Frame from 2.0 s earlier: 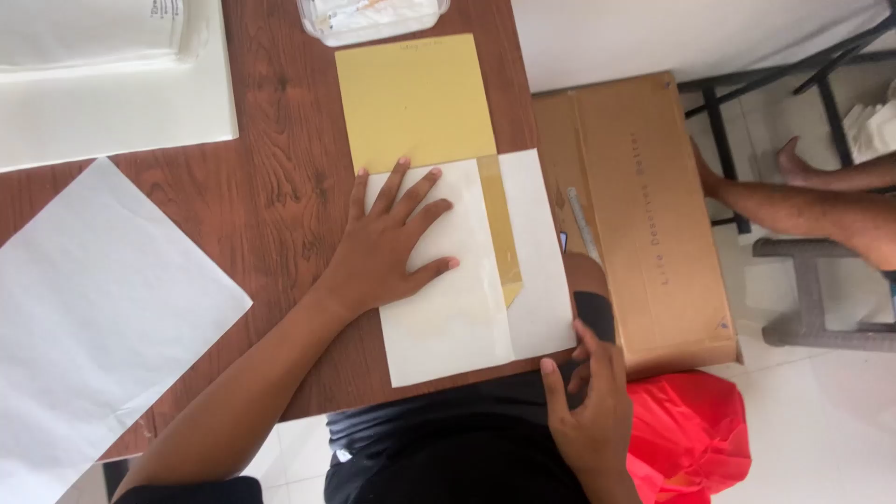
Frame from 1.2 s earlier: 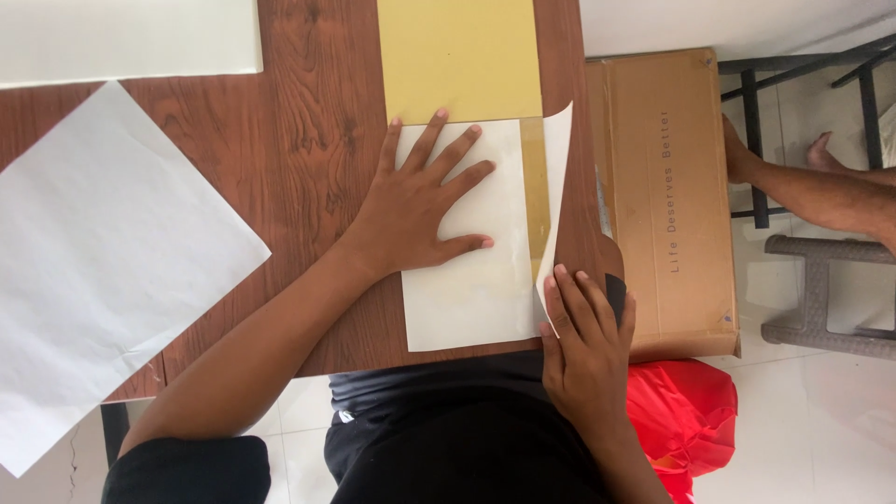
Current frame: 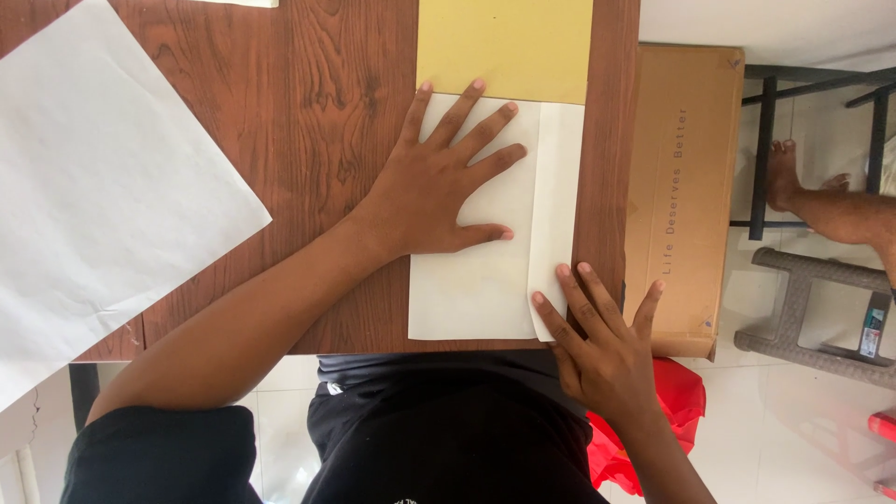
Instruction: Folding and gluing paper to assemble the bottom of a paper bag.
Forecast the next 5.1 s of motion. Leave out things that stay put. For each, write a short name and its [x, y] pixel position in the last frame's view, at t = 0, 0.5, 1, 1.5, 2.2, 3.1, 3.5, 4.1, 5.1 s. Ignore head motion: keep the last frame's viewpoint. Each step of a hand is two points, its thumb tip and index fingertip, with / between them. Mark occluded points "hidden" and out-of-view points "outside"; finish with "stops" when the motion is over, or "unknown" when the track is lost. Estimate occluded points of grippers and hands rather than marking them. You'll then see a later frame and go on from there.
left hand: [515, 235]/[520, 151] [516, 235]/[520, 151] [516, 237]/[519, 153] [517, 238]/[522, 152] [513, 236]/[523, 152] [512, 238]/[525, 152] [515, 236]/[540, 158] [518, 241]/[544, 162] [516, 238]/[536, 157]
right hand: [560, 328]/[533, 295] [555, 327]/[529, 297] [548, 330]/[525, 299] [527, 361]/[521, 306] [579, 255]/[577, 193] [539, 209]/[540, 134] [527, 237]/[539, 131] [529, 300]/[548, 182] [557, 194]/[546, 145]

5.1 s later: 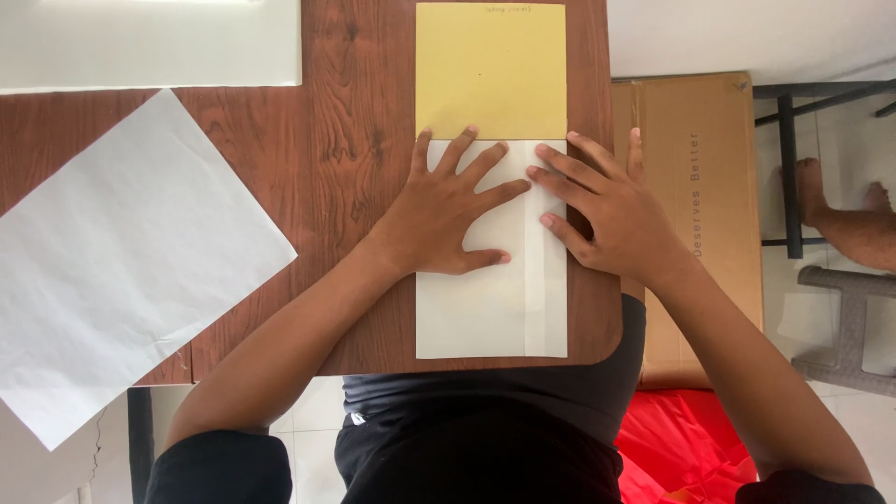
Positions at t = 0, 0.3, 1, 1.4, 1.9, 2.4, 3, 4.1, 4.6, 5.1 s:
left hand: [510, 259]/[523, 186] [511, 260]/[522, 183] [508, 259]/[526, 183] [509, 261]/[529, 181] [504, 263]/[520, 154] [528, 245]/[527, 153] [483, 359]/[483, 322] [492, 355]/[482, 313] [486, 352]/[485, 291] [485, 359]/[486, 294]
right hand: [543, 216]/[529, 174] [538, 220]/[524, 164] [526, 246]/[534, 152] [523, 317]/[535, 202] [520, 382]/[541, 272] [534, 389]/[544, 346] [524, 365]/[532, 337] [537, 318]/[535, 282] [532, 310]/[528, 280] [543, 313]/[532, 284]

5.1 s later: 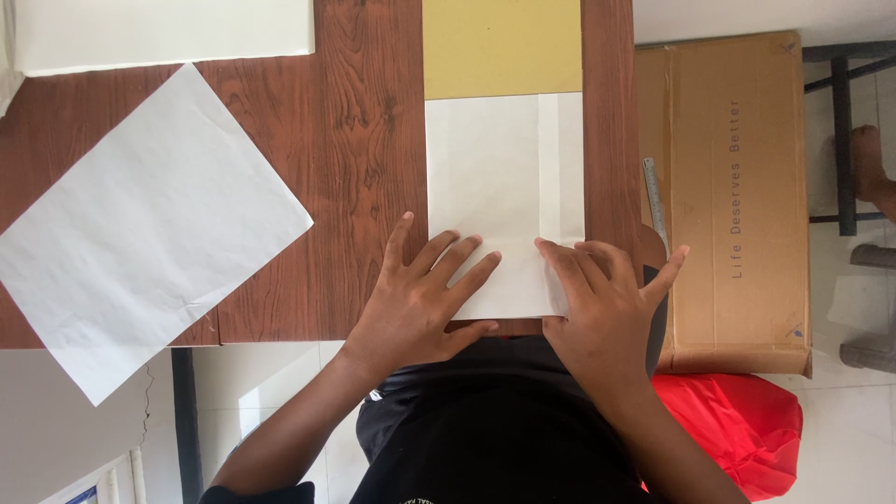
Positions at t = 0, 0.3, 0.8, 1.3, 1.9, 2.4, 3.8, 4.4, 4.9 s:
white paper bag: [505, 207] [504, 204] [499, 216] [496, 215] [496, 215] [499, 213] [500, 228] [499, 236] [501, 259]
yellow cardboard template: [503, 45] [489, 42] [493, 52] [493, 52] [493, 52] [493, 52] [495, 57] [500, 58] [487, 93]
left hand: [496, 326]/[496, 260] [478, 313]/[499, 254] [466, 281]/[497, 228] [476, 248]/[488, 239] [486, 233]/[489, 227] [507, 243]/[508, 229] [487, 226]/[487, 230] [482, 268]/[486, 257] [493, 280]/[481, 280]
right hand: [556, 281]/[544, 250] [561, 277]/[545, 248] [546, 274]/[535, 244] [538, 267]/[531, 207] [515, 274]/[525, 213] [545, 248]/[539, 237] [525, 239]/[532, 244] [531, 272]/[531, 264] [532, 275]/[533, 280]

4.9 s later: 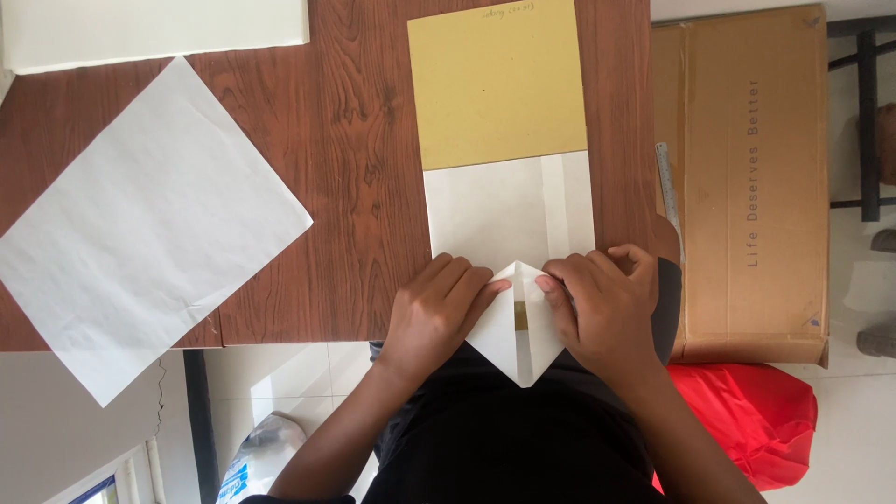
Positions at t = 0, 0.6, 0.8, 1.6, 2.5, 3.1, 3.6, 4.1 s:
white paper bag: [511, 259] [510, 246] [511, 249] [513, 239] [518, 230] stops
yellow cardboard template: [497, 84] [494, 78] [498, 80] [501, 97] [519, 91] [514, 62] stops
left hand: [503, 282]/[490, 282] [501, 257]/[476, 275] [482, 279]/[467, 286] [487, 272]/[482, 285] [493, 269]/[494, 257] [503, 281]/[509, 231] [497, 282]/[515, 222] [524, 316]/[521, 207]
right hand: [544, 276]/[545, 280] [536, 255]/[539, 247] [536, 257]/[546, 262] [544, 257]/[560, 271] [539, 222]/[551, 227] [536, 277]/[525, 251] [533, 284]/[519, 241] [519, 309]/[528, 224]

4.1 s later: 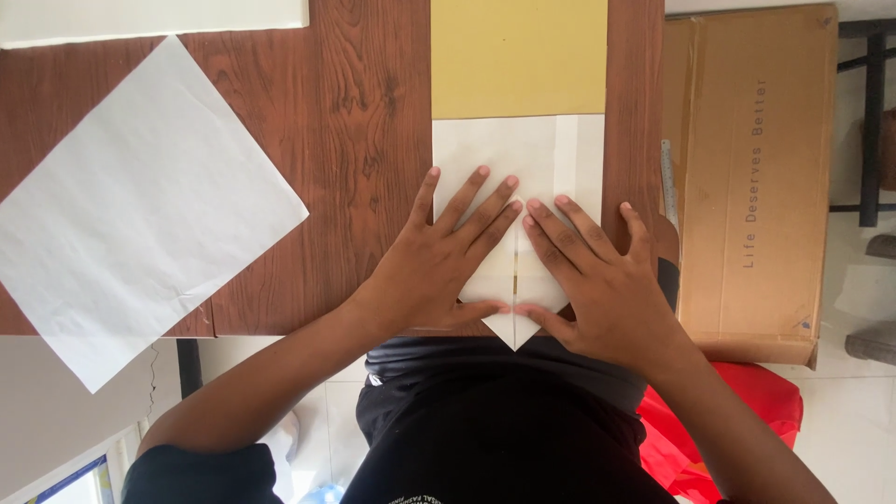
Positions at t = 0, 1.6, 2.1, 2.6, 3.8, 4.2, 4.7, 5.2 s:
white paper bag: [517, 224] [511, 211] [497, 203] stops
left hand: [519, 312]/[520, 201] [479, 261]/[503, 189] [461, 251]/[502, 183] stops

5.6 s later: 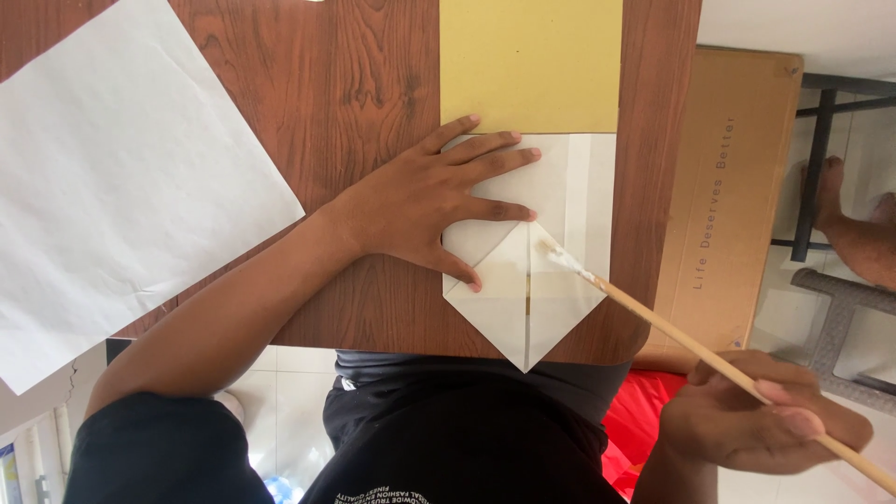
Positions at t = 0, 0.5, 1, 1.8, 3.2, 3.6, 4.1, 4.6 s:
yellow cardboard template: [531, 63] [531, 63] [531, 63] [531, 63] [523, 43] stops
wooden glue brush: [714, 361] [705, 364] [694, 382] [716, 364] hidden hidden hidden hidden
left hand: [483, 291]/[531, 217] [486, 289]/[535, 217] [486, 289]/[535, 217] [483, 292]/[533, 218] [491, 279]/[513, 223] [501, 263]/[502, 225] [511, 261]/[510, 251] [511, 262]/[501, 252]
right hand: [820, 418]/[781, 391] [779, 402]/[743, 369] [771, 422]/[734, 403] [793, 408]/[760, 378] [591, 244]/[580, 231] [569, 253]/[565, 232] [574, 256]/[561, 233] [555, 252]/[544, 230]

